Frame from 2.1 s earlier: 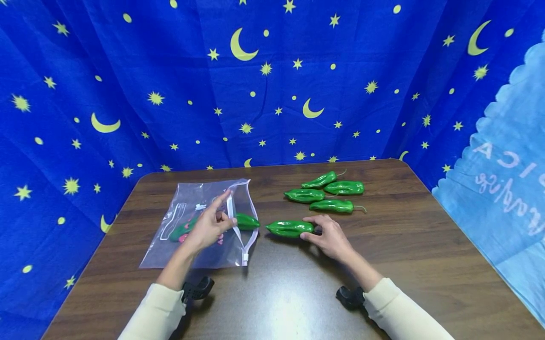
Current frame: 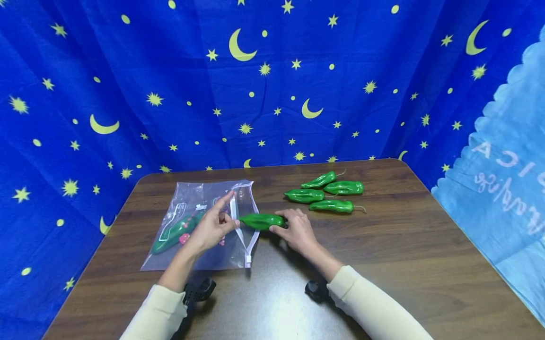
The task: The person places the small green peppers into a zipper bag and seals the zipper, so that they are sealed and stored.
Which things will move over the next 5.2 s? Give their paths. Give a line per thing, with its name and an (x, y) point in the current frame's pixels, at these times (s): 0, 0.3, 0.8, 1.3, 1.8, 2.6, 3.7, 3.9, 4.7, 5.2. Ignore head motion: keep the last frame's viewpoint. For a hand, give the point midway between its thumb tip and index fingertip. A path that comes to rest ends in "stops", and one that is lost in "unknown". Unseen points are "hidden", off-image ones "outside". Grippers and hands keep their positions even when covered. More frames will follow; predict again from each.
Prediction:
small green pepper: (264, 222) (259, 218) (250, 216) (243, 217) (242, 222) (239, 227) stops
right hand: (271, 221) (267, 218) (258, 216) (250, 216) (244, 222) (259, 223) (331, 203) (335, 204) (339, 208) (338, 209)

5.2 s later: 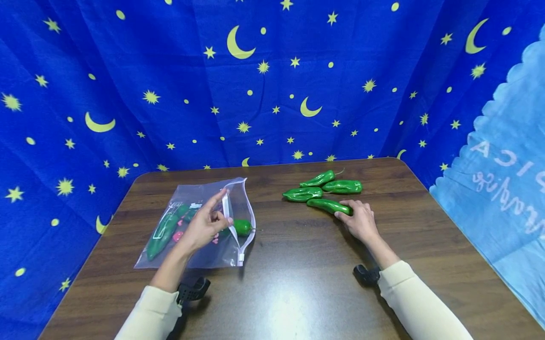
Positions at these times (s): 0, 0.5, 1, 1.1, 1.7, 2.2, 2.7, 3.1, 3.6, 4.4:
small green pepper: (330, 206) (313, 215) (294, 224) (291, 226) (281, 227) (272, 225) (263, 222) (255, 221) (244, 221) (241, 224)
right hand: (337, 208) (321, 214) (303, 223) (300, 224) (290, 225) (281, 224) (272, 222) (262, 220) (251, 221) (244, 221)

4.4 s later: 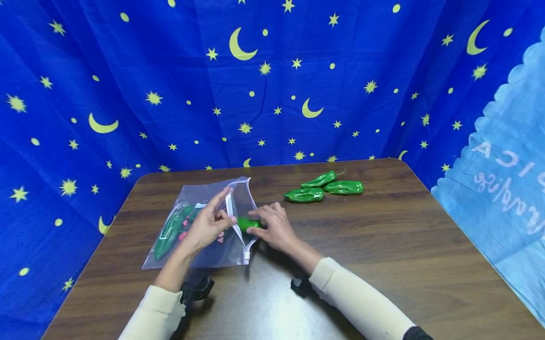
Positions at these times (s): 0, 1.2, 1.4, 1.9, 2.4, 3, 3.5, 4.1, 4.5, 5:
small green pepper: (305, 195) (304, 195) (304, 195) (304, 195) (302, 194) (299, 194) (294, 208) (289, 229) (287, 233) (280, 235)
right hand: (246, 222) (307, 192) (309, 192) (312, 192) (310, 195) (307, 196) (303, 209) (300, 230) (300, 234) (292, 233)

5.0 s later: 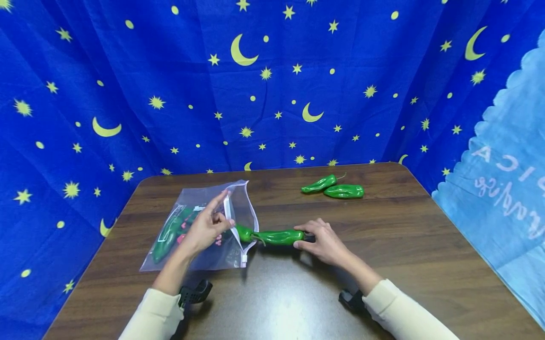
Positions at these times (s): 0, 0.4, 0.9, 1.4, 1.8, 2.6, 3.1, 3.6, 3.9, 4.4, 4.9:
small green pepper: (280, 238) (272, 235) (260, 227) (254, 220) (248, 216) (243, 218) stops
right hand: (292, 237) (284, 235) (271, 228) (262, 221) (256, 218) (248, 217) (246, 218) (260, 218) (280, 210) (310, 194) (324, 181)

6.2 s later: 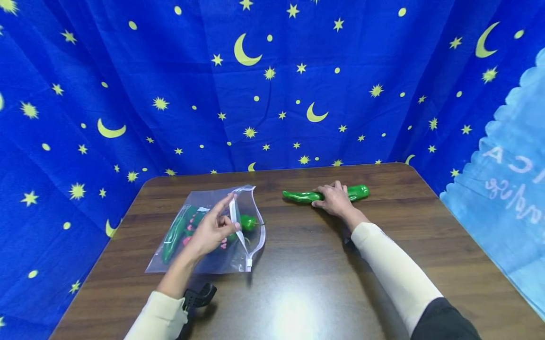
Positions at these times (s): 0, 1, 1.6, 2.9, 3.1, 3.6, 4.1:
small green pepper: (304, 196) (296, 221) (285, 227) (261, 221) (257, 221) (246, 222) (245, 225)
right hand: (311, 197) (305, 221) (294, 228) (267, 222) (264, 221) (248, 222) (242, 226)

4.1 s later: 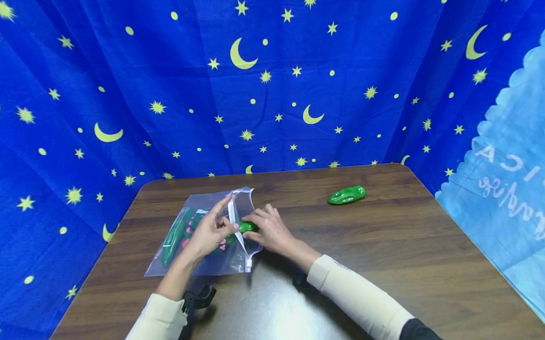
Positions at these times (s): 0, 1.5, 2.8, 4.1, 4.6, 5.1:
small green pepper: (347, 195) (345, 196) (339, 203) (291, 228) (279, 226) (268, 223)
right hand: (240, 228) (343, 192) (344, 205) (298, 231) (285, 230) (273, 226)

